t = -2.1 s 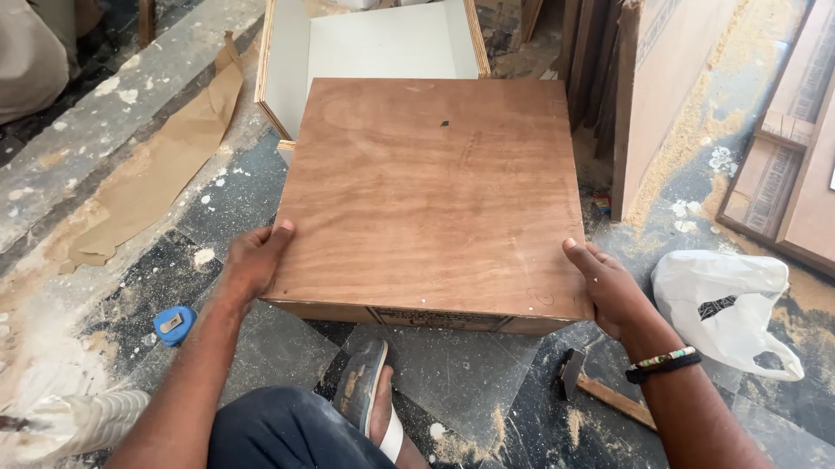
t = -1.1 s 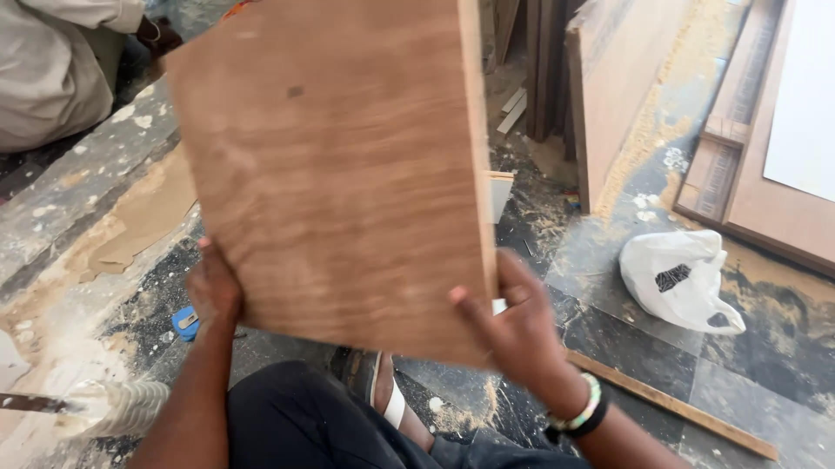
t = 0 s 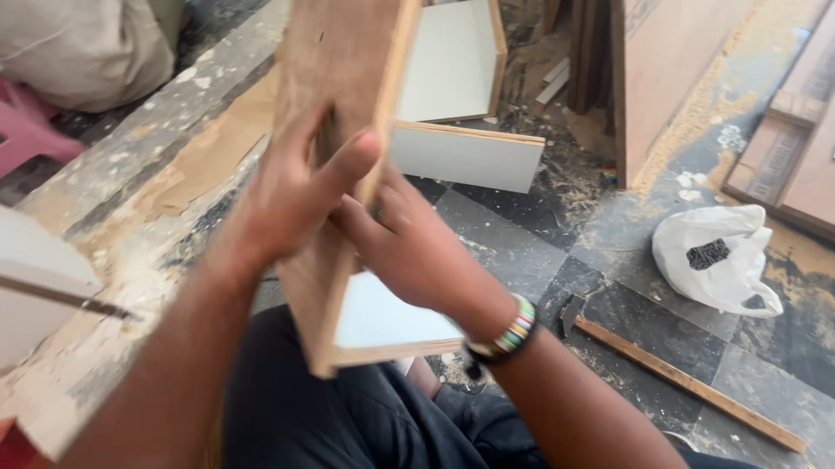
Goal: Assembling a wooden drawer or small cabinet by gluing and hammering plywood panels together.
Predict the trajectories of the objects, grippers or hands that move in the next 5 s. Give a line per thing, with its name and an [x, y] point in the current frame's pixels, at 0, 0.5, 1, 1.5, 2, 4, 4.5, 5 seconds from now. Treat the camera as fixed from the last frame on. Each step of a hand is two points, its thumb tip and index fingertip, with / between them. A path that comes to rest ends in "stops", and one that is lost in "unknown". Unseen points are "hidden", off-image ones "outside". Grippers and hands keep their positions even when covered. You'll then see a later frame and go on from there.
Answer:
L-shaped plywood panel assembly: [342, 143] [239, 130] [242, 93] [245, 69] [287, 80] [286, 120] [303, 145] [296, 136]
narrow plywood side panel: [467, 156] [467, 156] [467, 156] [463, 183] [542, 250] [600, 261] [600, 270] [599, 281]
left hand: [364, 149]/[320, 103] [223, 65]/[203, 84] [192, 100]/[169, 101] [221, 118]/[168, 95] outside [234, 80]/[167, 14] [251, 107]/[208, 54] [239, 106]/[212, 84]
right hand: [330, 201]/[341, 168] [446, 251]/[440, 227] [499, 190]/[519, 166] [524, 196]/[528, 175] [635, 288]/[639, 274] [703, 313]/[706, 288] unknown

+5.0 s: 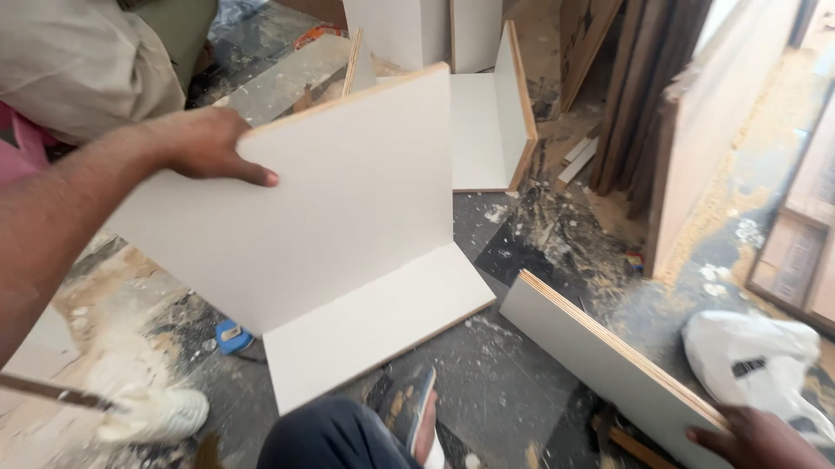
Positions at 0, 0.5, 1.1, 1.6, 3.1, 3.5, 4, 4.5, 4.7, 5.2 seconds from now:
L-shaped plywood panel assembly: [326, 215] [409, 195] [424, 289] [430, 266] [420, 264] [417, 264] [425, 264] [453, 261] [438, 258] [432, 267]
narrow plywood side panel: [613, 365] [625, 380] [538, 366] [539, 355] [582, 358] [596, 361] [572, 353] [472, 346] [485, 359] [484, 351]
left hand: [273, 185]/[243, 157] [361, 206]/[339, 179] [385, 384]/[394, 332] [419, 381]/[410, 328] [411, 325]/[379, 315] [402, 329]/[377, 318] [404, 338]/[380, 324] [429, 374]/[392, 317] [425, 385]/[390, 316] [392, 332]/[396, 294]
right hand: [700, 438]/[718, 424] [679, 425]/[689, 397] [594, 370]/[603, 342] [570, 361]/[571, 340] [630, 396]/[611, 405] [705, 369]/[640, 358] [608, 387]/[613, 361] [536, 357]/[534, 334] [555, 364]/[549, 337] [558, 368]/[559, 350]

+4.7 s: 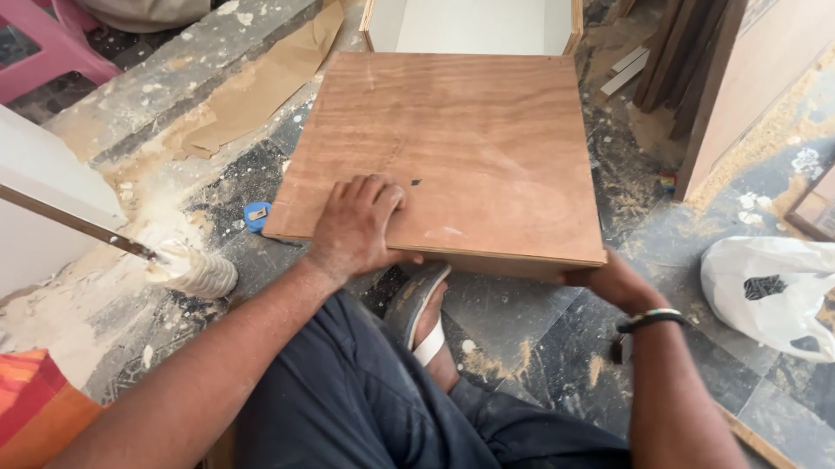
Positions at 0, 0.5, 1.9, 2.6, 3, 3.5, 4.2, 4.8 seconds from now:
L-shaped plywood panel assembly: [444, 150] [443, 160] [478, 163] [449, 161] [444, 160] [437, 151] [456, 156] [454, 160]
narrow plywood side panel: [489, 267] [488, 261] [489, 289] [429, 278] [424, 273] [426, 264] [446, 270] [446, 268]
left hand: [423, 268]/[395, 204] [398, 226]/[404, 189] [333, 229]/[313, 193] [338, 255]/[324, 236] [338, 251]/[324, 229] [332, 253]/[320, 236] [317, 247]/[297, 224] [319, 258]/[293, 234]
right hand: [555, 273]/[555, 251] [558, 277]/[562, 263] [604, 262]/[596, 258] [593, 254]/[577, 255] [607, 252]/[588, 261] [603, 255]/[591, 264] [588, 267]/[593, 280] [596, 270]/[605, 258]

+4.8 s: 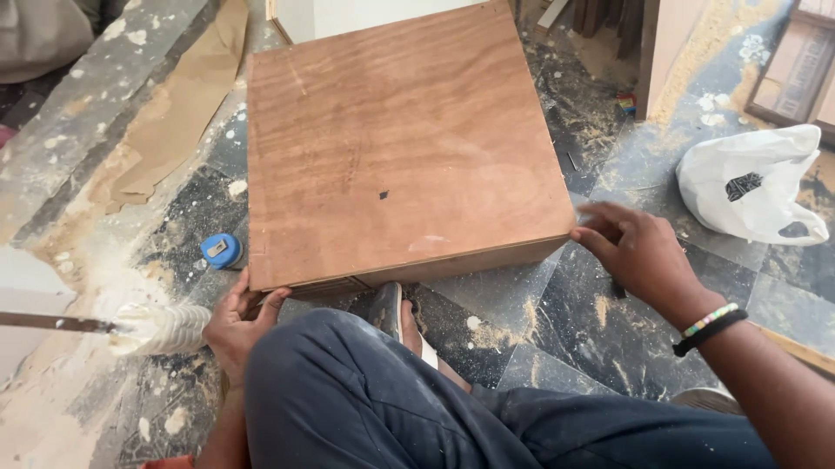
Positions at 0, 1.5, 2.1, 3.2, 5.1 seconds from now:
white ribbed glue container: [163, 330] [163, 330] [163, 330] [163, 330] [579, 343]
wooden glue spreader stick: [57, 322] [57, 322] [57, 322] [57, 322] [648, 321]
left hand: [280, 289]/[245, 269] [275, 293]/[264, 288] [285, 264]/[291, 261] [206, 327]/[174, 335] [571, 366]/[577, 330]
right hand: [571, 235]/[579, 217] [579, 241]/[586, 228] [549, 262]/[558, 224] unknown

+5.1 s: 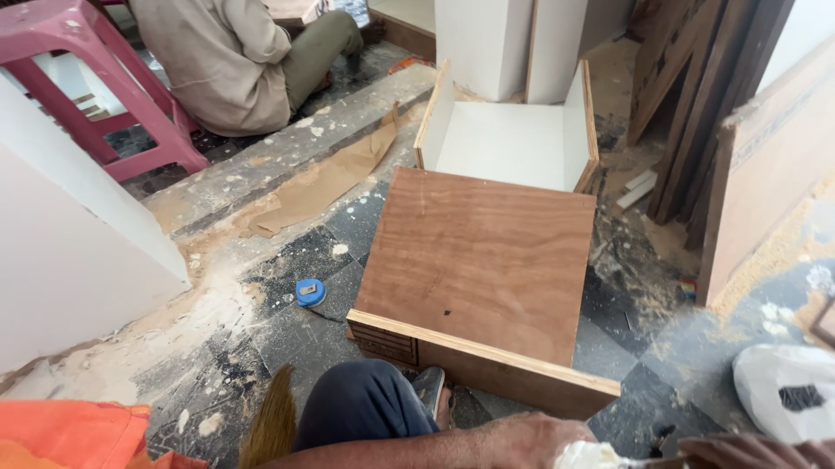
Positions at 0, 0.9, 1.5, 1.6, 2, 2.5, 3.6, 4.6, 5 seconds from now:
white ribbed glue container: [587, 457] [583, 407] [580, 393] [576, 377] [494, 291] [461, 273] [443, 268] [442, 280] [438, 282]
wooden glue spreader stick: [659, 462] [699, 440] [715, 425] [713, 409] [690, 386] [661, 400] [583, 384] [496, 386] [401, 330]
left hand: outside/[589, 446] [578, 458]/[572, 369] [581, 443]/[563, 355] [584, 433]/[562, 343] [525, 337]/[494, 269] [498, 311]/[471, 254] [489, 311]/[453, 242] [496, 321]/[459, 252] [493, 332]/[476, 264]
right hand: [666, 456]/[656, 417] outside/[738, 443] outside/[779, 452] [803, 457]/[789, 462] [751, 441]/[736, 455] [700, 443]/[710, 428] [638, 416]/[642, 443] [518, 375]/[515, 408] [462, 425]/[458, 413]

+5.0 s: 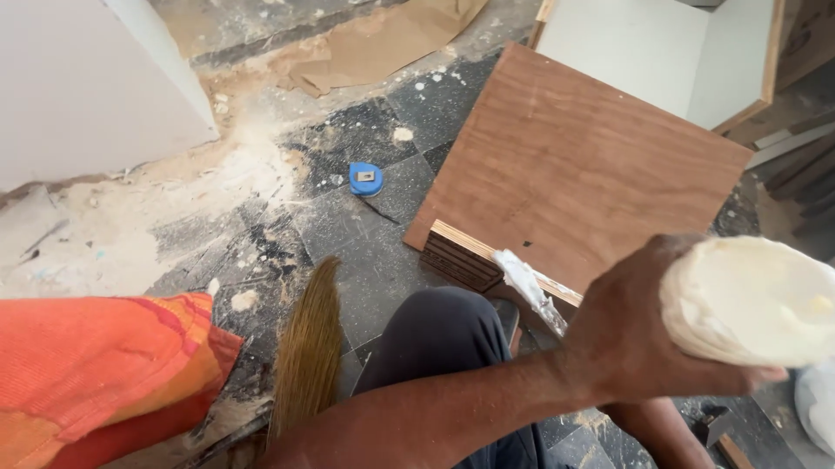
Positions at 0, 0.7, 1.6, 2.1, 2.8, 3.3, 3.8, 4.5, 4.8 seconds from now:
L-shaped plywood panel assembly: [581, 176] [581, 176] [581, 176] [581, 176] [581, 176] [581, 176] [581, 176] [596, 186] [597, 192]
white ribbed glue container: [750, 304] [714, 272] [664, 214] [765, 446] [297, 164] [241, 238] stops
wooden glue spreader stick: [538, 297] hidden [797, 371] outside [305, 43] [235, 186] [252, 214] stops
left hand: [774, 387]/[697, 256] [744, 362]/[682, 237] [740, 279]/[639, 168] outside/[745, 372] [340, 175]/[257, 154] [281, 244]/[224, 245] [424, 191]/[426, 198] [434, 195]/[436, 189] [437, 184]/[441, 180]

